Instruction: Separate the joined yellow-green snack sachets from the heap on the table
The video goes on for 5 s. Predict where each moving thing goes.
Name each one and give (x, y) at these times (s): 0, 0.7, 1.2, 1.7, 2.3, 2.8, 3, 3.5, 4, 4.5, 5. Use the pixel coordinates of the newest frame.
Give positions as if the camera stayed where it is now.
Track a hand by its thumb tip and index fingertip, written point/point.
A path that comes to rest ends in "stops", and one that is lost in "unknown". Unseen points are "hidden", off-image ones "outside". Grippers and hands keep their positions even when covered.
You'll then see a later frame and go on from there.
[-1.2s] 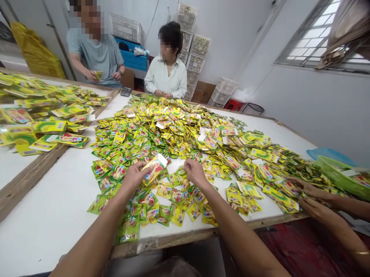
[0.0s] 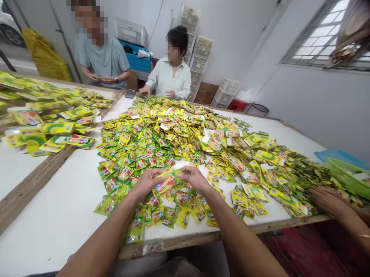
yellow snack carton: (166, 182) (163, 179) (163, 183) (162, 179) (160, 181) (159, 175) hidden hidden hidden hidden hidden
yellow snack carton: hidden hidden hidden hidden hidden hidden hidden hidden (195, 150) (169, 170) (163, 185)
small yellow snack sachet: hidden (192, 169) (179, 176) (173, 171) hidden hidden hidden hidden hidden hidden hidden
left hand: (168, 178)/(169, 177) (165, 174)/(163, 175) (168, 178)/(168, 177) (166, 174)/(166, 169) (164, 173)/(165, 170) (161, 173)/(161, 169) unknown
right hand: (175, 174)/(179, 176) (188, 168)/(190, 166) (176, 178)/(178, 178) (174, 169)/(177, 171) (170, 170)/(166, 176) (169, 161)/(167, 162) (190, 151)/(195, 143) (208, 147)/(205, 146) (191, 165)/(189, 152) (181, 159)/(179, 164) (188, 169)/(191, 169)

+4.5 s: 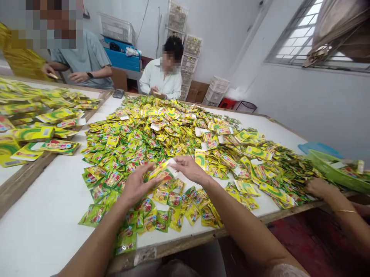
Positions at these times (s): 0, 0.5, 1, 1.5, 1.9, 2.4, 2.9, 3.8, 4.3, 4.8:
yellow snack carton: (161, 172) (156, 187) (157, 185) (153, 185) (150, 186) (154, 184) (149, 187) hidden hidden hidden
yellow snack carton: (200, 159) (200, 159) (200, 159) (200, 159) (200, 159) (200, 159) (200, 159) (180, 174) (160, 175) (166, 182)
small yellow snack sachet: hidden (184, 171) (168, 175) hidden hidden hidden hidden hidden hidden hidden
left hand: (160, 178)/(155, 164) (161, 182)/(158, 182) (160, 181)/(160, 177) unknown
right hand: (174, 160)/(172, 165) (181, 169)/(185, 169) (165, 176)/(172, 177) (170, 180)/(176, 180) (166, 174)/(177, 179) (165, 175)/(166, 176) (154, 184)/(153, 179) (188, 171)/(184, 163) (190, 187)/(193, 190) (193, 177)/(194, 179)

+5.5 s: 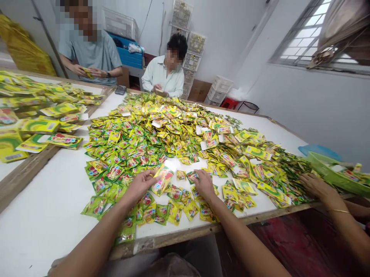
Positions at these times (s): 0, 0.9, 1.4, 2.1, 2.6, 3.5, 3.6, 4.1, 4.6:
yellow snack carton: hidden (161, 187) (154, 181) (156, 185) (157, 182) stops
small green snack sachet: (192, 177) (175, 178) hidden hidden hidden hidden hidden hidden hidden
small yellow snack sachet: hidden hidden hidden (180, 174) (170, 172) hidden hidden hidden hidden
right hand: (192, 176)/(192, 171) (177, 177)/(178, 176) (176, 183)/(174, 171) (180, 173)/(182, 173) (174, 171)/(178, 177) (167, 176)/(174, 177) (167, 176)/(174, 177) (166, 173)/(171, 176) (162, 174)/(163, 172)

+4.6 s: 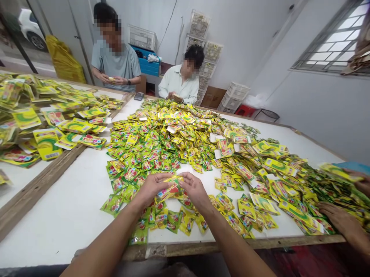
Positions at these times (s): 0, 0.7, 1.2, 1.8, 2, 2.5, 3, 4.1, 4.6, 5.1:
yellow snack carton: hidden hidden hidden hidden (161, 127) (148, 159) (154, 157) (161, 193) (162, 198) (159, 192)
yellow snack carton: hidden hidden hidden hidden hidden hidden (166, 122) (186, 169) stops
small green snack sachet: hidden hidden hidden hidden hidden hidden hidden (185, 199) (182, 189) hidden
left hand: (175, 183)/(175, 176) (175, 178)/(177, 174) (96, 140)/(56, 135) (163, 175)/(160, 161) (158, 168)/(149, 154) (155, 165)/(148, 157) (159, 164)/(157, 161) (171, 182)/(168, 183) (173, 187)/(172, 189) (168, 181)/(168, 183)
right hand: (178, 180)/(178, 178) (171, 184)/(179, 179) (178, 145)/(174, 132) (175, 129)/(171, 127) (172, 134)/(168, 132) (162, 125)/(161, 117) (172, 126)/(170, 123) (183, 200)/(189, 200) (183, 189)/(185, 188) (181, 180)/(181, 176)

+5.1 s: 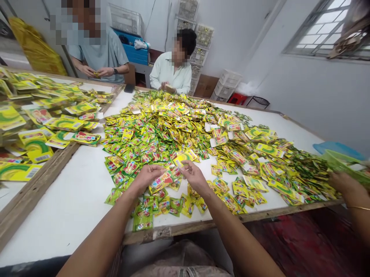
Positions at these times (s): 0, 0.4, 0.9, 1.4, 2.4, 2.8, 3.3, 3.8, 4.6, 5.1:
yellow snack carton: (162, 181) (160, 177) (165, 178) (161, 185) (163, 182) (160, 183) (160, 181) (39, 154) stops
yellow snack carton: (184, 158) (184, 158) (184, 158) (184, 158) (184, 158) (184, 158) (184, 158) (184, 161) (158, 161) (161, 164)
small yellow snack sachet: hidden (182, 176) (194, 160) (179, 178) hidden hidden hidden hidden hidden hidden
left hand: (169, 171)/(168, 173) (165, 166)/(165, 168) (168, 169)/(166, 173) (169, 174)/(168, 177) (171, 173)/(170, 174) (171, 172)/(170, 173) (170, 173)/(170, 174) (148, 150)/(138, 139) (159, 158)/(158, 160) (163, 160)/(162, 164)
right hand: (181, 169)/(180, 166) (179, 178)/(182, 177) (188, 162)/(189, 158) (178, 177)/(178, 177) (174, 176)/(178, 173) (169, 181)/(168, 178) (165, 176)/(162, 176) (187, 157)/(193, 151) (180, 158)/(182, 154) (177, 153)/(179, 150)

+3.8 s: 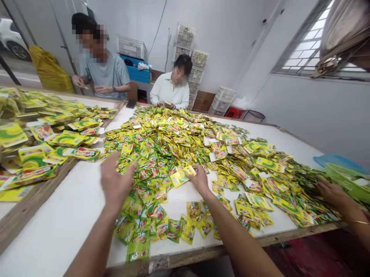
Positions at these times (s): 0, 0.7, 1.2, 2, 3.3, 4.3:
yellow snack carton: (183, 176) (156, 177) (159, 181) (163, 190) (164, 196) hidden
small yellow snack sachet: hidden (182, 171) (181, 168) (174, 180) hidden hidden
left hand: (146, 166)/(136, 156) (157, 174)/(156, 176) (161, 176)/(160, 181) (167, 182)/(171, 179) (169, 186)/(172, 185) unknown
right hand: (186, 172)/(192, 165) (179, 174)/(180, 169) (175, 169)/(178, 165) (172, 180)/(175, 182) (173, 186)/(168, 193) (201, 175)/(199, 168)

